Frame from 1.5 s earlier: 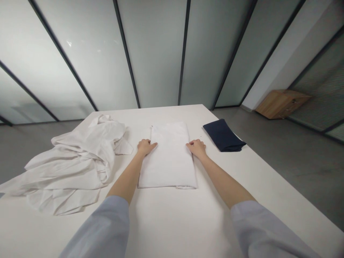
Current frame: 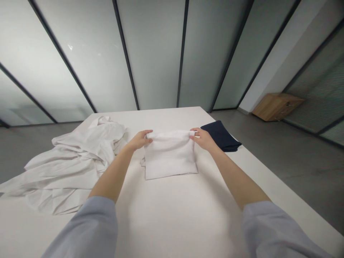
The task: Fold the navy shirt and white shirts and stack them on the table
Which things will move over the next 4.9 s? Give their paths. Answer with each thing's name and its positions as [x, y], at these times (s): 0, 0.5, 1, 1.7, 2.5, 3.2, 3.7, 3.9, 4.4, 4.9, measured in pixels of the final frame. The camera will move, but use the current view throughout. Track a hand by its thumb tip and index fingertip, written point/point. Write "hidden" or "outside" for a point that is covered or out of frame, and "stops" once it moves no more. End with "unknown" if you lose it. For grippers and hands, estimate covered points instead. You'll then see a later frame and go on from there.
white shirt: [170, 148] [168, 131] [168, 147] [166, 149] [162, 148] [162, 147] [164, 144] [164, 144] [164, 142] [165, 141]
left hand: [153, 141]/[154, 132] [149, 120]/[150, 118] [152, 160]/[150, 156] [166, 156]/[161, 148] [151, 149]/[155, 145] [162, 155]/[162, 152] [168, 166]/[167, 156] [169, 165]/[169, 155] [164, 165]/[169, 154] [161, 156]/[158, 147]
right hand: [190, 137]/[189, 132] [189, 118]/[190, 116] [190, 157]/[189, 155] [175, 152]/[175, 145] [173, 153]/[172, 153] [171, 156]/[170, 152] [175, 152]/[174, 147] [177, 150]/[176, 145] [172, 155]/[171, 149] [173, 157]/[172, 149]

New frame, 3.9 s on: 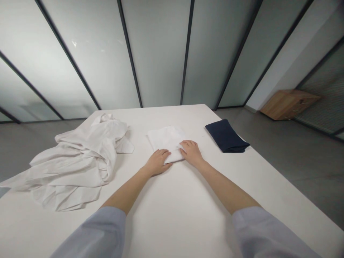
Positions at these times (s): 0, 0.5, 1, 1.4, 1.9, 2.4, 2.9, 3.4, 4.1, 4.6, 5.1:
left hand: [171, 165]/[172, 154] [166, 165]/[172, 153] [164, 155]/[161, 146] [156, 154]/[161, 147] [148, 159]/[156, 153] [156, 137]/[157, 136] [156, 139]/[153, 131] [161, 145]/[156, 138] [152, 144]/[150, 140] stops
right hand: [180, 149]/[179, 145] [175, 155]/[174, 149] [176, 156]/[175, 148] [180, 153]/[177, 150] [197, 158]/[187, 153] [192, 139]/[188, 139] [187, 138]/[189, 132] [178, 144]/[178, 138] [187, 141]/[191, 141] [186, 142]/[188, 139] [181, 148]/[180, 144]

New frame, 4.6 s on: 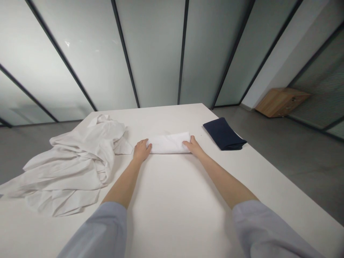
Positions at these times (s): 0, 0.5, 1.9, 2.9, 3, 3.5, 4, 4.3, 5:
white shirt: [169, 144] [169, 147] hidden [227, 133] stops
right hand: [184, 141]/[186, 139] [180, 147]/[179, 143] unknown

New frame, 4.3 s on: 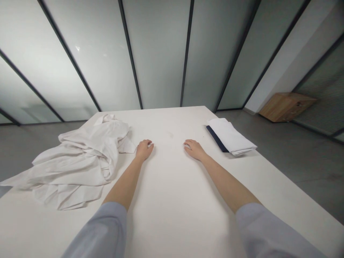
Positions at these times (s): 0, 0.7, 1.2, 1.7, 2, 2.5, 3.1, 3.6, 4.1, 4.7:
white shirt: [103, 140] [103, 140] [102, 137] [104, 134] [126, 137] [145, 146] [148, 150] [170, 162] [166, 161] [167, 161]
left hand: [152, 145]/[152, 143] [152, 145]/[151, 143] [129, 138]/[130, 133] [118, 127]/[120, 125] [155, 128]/[156, 124] [165, 142]/[164, 140] [160, 148]/[153, 146] [176, 154]/[176, 149] [164, 150]/[159, 143] [162, 146]/[157, 149]
right hand: [186, 148]/[183, 145] [186, 148]/[183, 145] [186, 147]/[183, 145] [185, 147]/[183, 145] [185, 147]/[183, 145] [186, 141]/[185, 142] [170, 156]/[168, 155] [189, 145]/[188, 141] [178, 150]/[178, 150] [189, 147]/[184, 144]

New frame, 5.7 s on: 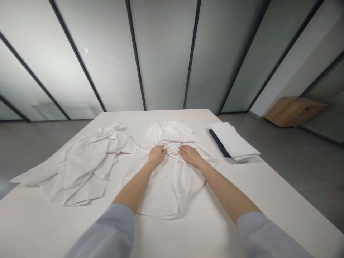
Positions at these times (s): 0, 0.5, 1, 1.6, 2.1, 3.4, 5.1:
white shirt: [168, 165] [166, 165] [164, 166] [166, 164] [168, 170] [170, 175] [171, 175]
left hand: [165, 150]/[167, 151] [139, 137]/[146, 135] [136, 135]/[125, 128] [165, 152]/[158, 144] [156, 161]/[153, 148] [162, 148]/[158, 141] [158, 140]/[164, 141]
right hand: [180, 151]/[178, 149] [183, 150]/[182, 144] [181, 149]/[181, 141] [184, 131]/[182, 133] [224, 127]/[225, 124] [187, 146]/[187, 142] unknown

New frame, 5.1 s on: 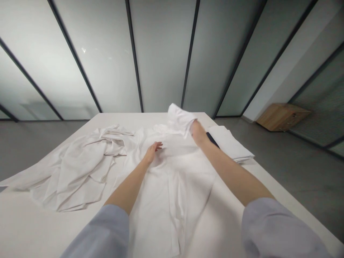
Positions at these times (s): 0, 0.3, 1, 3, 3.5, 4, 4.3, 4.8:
left hand: [156, 142]/[162, 143] [153, 142]/[158, 144] [149, 156]/[151, 154] [133, 143]/[131, 140] [126, 129]/[123, 125] [166, 152]/[166, 147] [161, 147]/[162, 144] [160, 147]/[161, 147]

